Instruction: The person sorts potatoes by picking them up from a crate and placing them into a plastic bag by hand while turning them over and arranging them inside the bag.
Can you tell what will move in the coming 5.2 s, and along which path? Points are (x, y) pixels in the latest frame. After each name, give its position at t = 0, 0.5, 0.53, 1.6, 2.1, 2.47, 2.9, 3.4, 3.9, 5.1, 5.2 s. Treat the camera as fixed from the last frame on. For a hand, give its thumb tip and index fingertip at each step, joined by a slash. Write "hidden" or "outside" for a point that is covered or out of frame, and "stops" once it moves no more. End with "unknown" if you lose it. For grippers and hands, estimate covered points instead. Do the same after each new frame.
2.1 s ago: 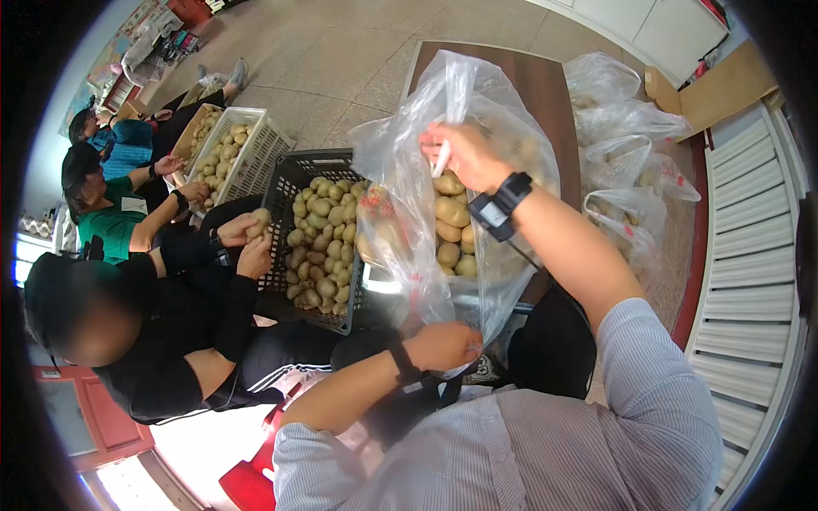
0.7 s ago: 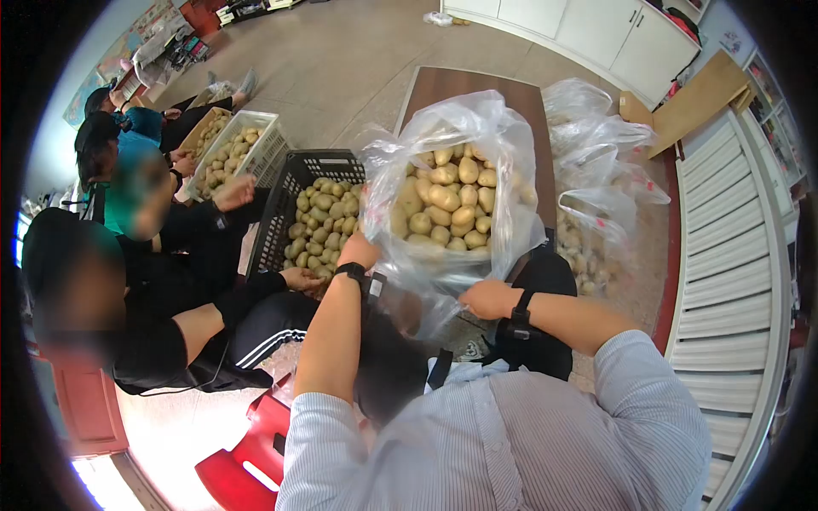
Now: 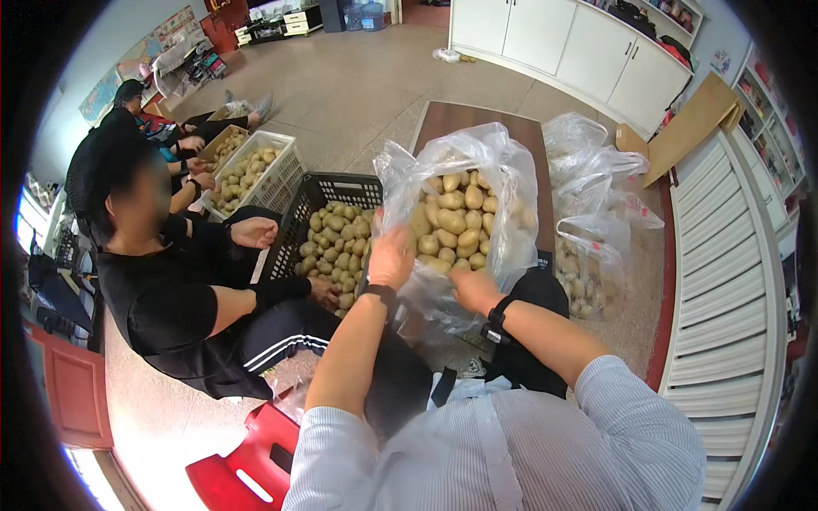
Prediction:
clear plastic bag of potatoes: (458, 224) (456, 231) (455, 231) (465, 239) (456, 234) stops
left hand: (407, 245)/(409, 227) (397, 254)/(387, 234) (397, 253)/(386, 234) (415, 250)/(405, 262) (362, 224)/(373, 241) (368, 237)/(369, 247) (385, 229)/(380, 219) (383, 238)/(372, 230) (388, 245)/(378, 252) (390, 249)/(377, 244) (391, 246)/(378, 244)
right hand: (456, 293)/(455, 279) (455, 301)/(459, 302) (455, 301)/(459, 302) (473, 305)/(481, 306) (456, 298)/(464, 291) (453, 278)/(453, 265) (434, 209)/(437, 187) (441, 194)/(442, 175) (428, 256)/(427, 240) (429, 269)/(425, 242) (428, 268)/(421, 241)

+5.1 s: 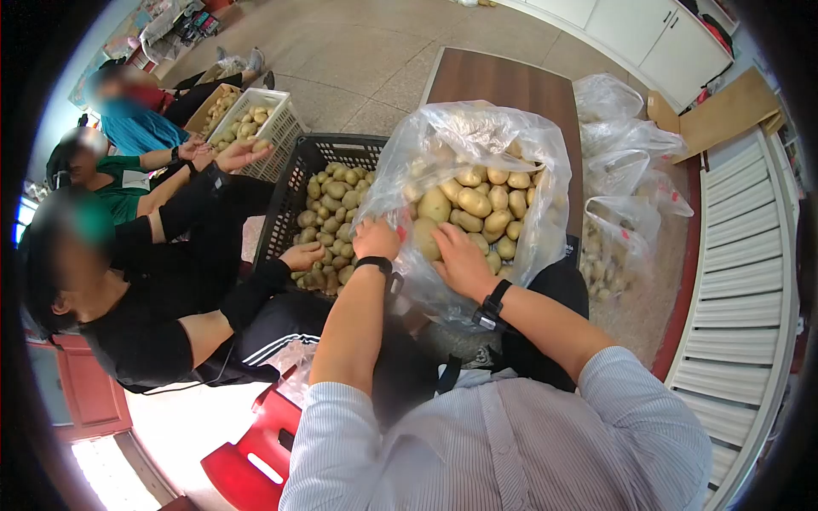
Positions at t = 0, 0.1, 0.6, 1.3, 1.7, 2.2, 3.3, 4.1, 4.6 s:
large oval potato: (427, 238) (427, 238) (424, 241) (422, 247) (377, 228) (335, 241) (340, 262) stops
yellow potato: hidden hidden hidden hidden (445, 247) (476, 268) (476, 253) (390, 238) (336, 252)
left hand: (395, 230)/(381, 223) (397, 229)/(382, 225) (397, 227)/(399, 234) (410, 226)/(419, 233) (350, 214)/(375, 215) (311, 237)/(326, 235) (383, 227)/(387, 227) (384, 224)/(393, 225) (332, 239)/(337, 240)
right hand: (440, 263)/(437, 232) (439, 262)/(432, 230) (429, 253)/(420, 227) (428, 238)/(415, 250) (444, 253)/(447, 243) (473, 280)/(476, 254) (481, 245)/(473, 244) (438, 273)/(443, 271) (469, 306)/(472, 283)

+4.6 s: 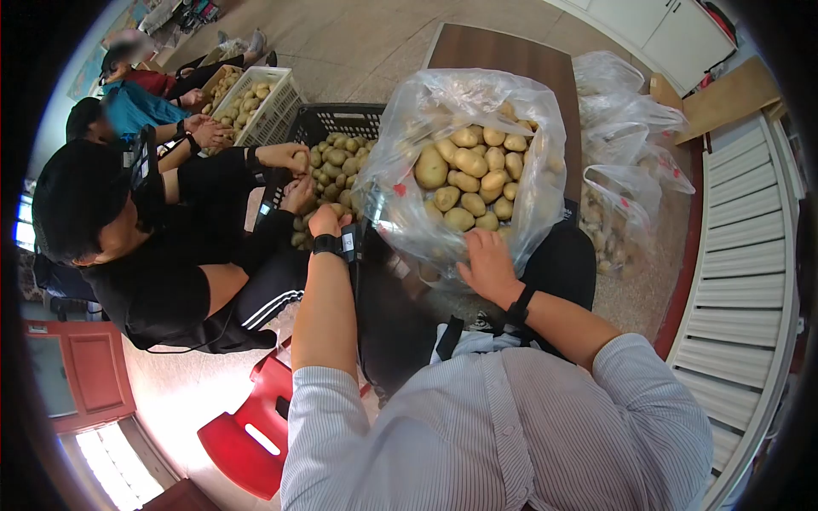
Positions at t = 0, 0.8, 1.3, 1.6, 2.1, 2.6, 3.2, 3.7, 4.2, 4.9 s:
left hand: (330, 199)/(336, 200) (420, 260)/(418, 269) (443, 265)/(450, 279) (451, 296)/(446, 295) (450, 264)/(455, 266) (439, 258)/(439, 259) (471, 253)/(470, 256) (457, 261)/(462, 259) (442, 247)/(434, 244) (442, 245)/(436, 243)
right hand: (465, 260)/(468, 236) (482, 220)/(482, 226) (489, 209)/(485, 218) (490, 206)/(486, 215) (475, 238)/(472, 237) (468, 276)/(458, 263) (470, 266)/(469, 249) (474, 258)/(471, 241) (473, 266)/(464, 239) (471, 258)/(472, 238)

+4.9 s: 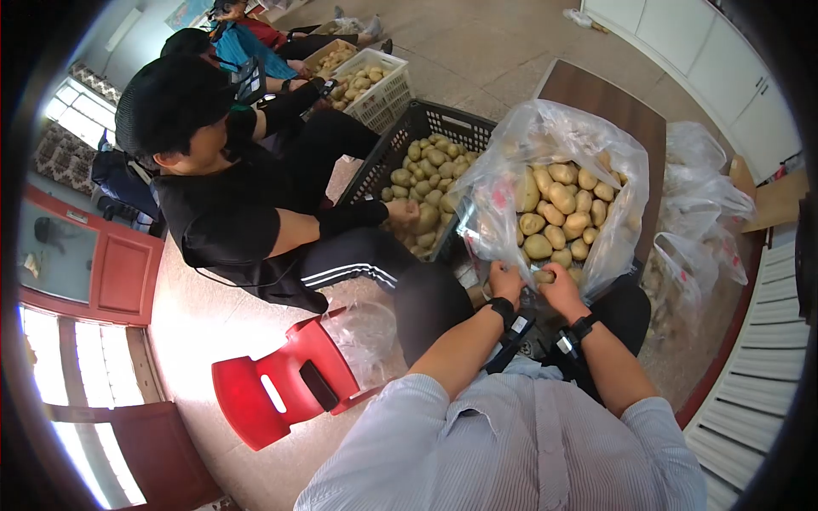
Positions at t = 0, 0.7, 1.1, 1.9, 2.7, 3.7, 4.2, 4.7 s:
yellow potato: (544, 276) (552, 269) (552, 266) (518, 246) (422, 203) hidden hidden hidden
yellow potato: hidden hidden hidden hidden (562, 261) (559, 249) (511, 231) (447, 195)
left hand: (517, 266)/(511, 263) (513, 272)/(514, 273) (514, 270)/(517, 275) (509, 231)/(521, 239) (416, 192)/(420, 191) (487, 197)/(487, 198) (518, 213)/(522, 221) (461, 198)/(451, 188)
right hand: (540, 286)/(545, 268) (552, 272)/(555, 264) (556, 265)/(555, 259) (557, 260)/(559, 255) (574, 282)/(576, 272) (555, 258)/(568, 246) (528, 227)/(530, 225) (559, 262)/(556, 247)

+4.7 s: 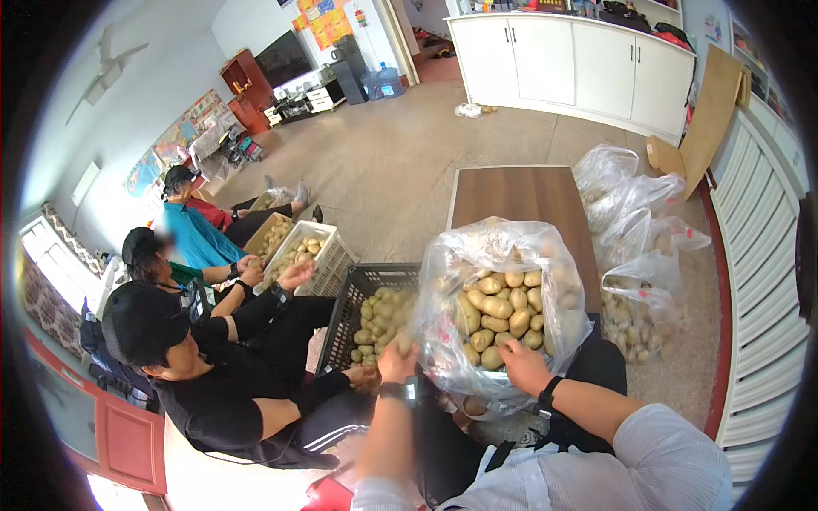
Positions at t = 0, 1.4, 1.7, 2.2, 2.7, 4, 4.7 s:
yellow potato: hidden (515, 364) (505, 361) (473, 354) (443, 348) (392, 352) (392, 353)
left hand: (412, 344)/(402, 337) (398, 357)/(387, 361) (403, 341)/(404, 340) (456, 342)/(461, 343) (437, 332)/(447, 339) (382, 346)/(393, 349) (381, 346)/(392, 349)
right hand: (511, 363)/(503, 352) (516, 373)/(521, 361) (503, 371)/(515, 358) (470, 361)/(476, 359) (494, 355)/(496, 340) (512, 362)/(503, 349) (516, 361)/(513, 352)

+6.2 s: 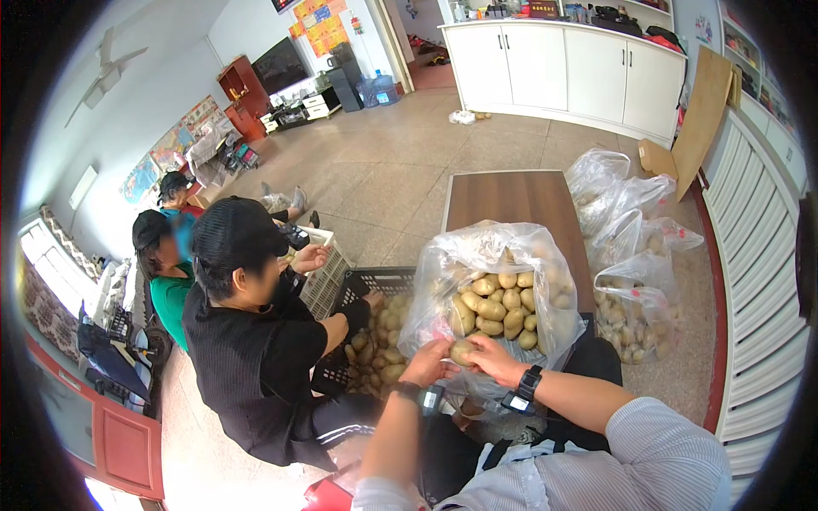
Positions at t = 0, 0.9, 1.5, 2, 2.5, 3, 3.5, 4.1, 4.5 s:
round yellow potato: (463, 353) (414, 343) (395, 348) (392, 354) hidden hidden hidden hidden hidden
oblong yellow potato: hidden hidden hidden (496, 363) (500, 361) (503, 355) (470, 353) (429, 350) (396, 351)
left hand: (450, 341)/(456, 342) (406, 336)/(411, 336) (386, 344)/(393, 345) (383, 349)/(391, 349) (399, 361)/(386, 363) (377, 350)/(381, 348) (420, 341)/(424, 342) (422, 337)/(431, 340) (384, 344)/(393, 344)
right hand: (465, 355)/(461, 344) (494, 365)/(486, 355) (498, 366)/(485, 354) (508, 368)/(496, 355) (507, 370)/(502, 352) (499, 366)/(501, 348) (475, 351)/(475, 359) (471, 356)/(468, 355) (492, 368)/(487, 363)

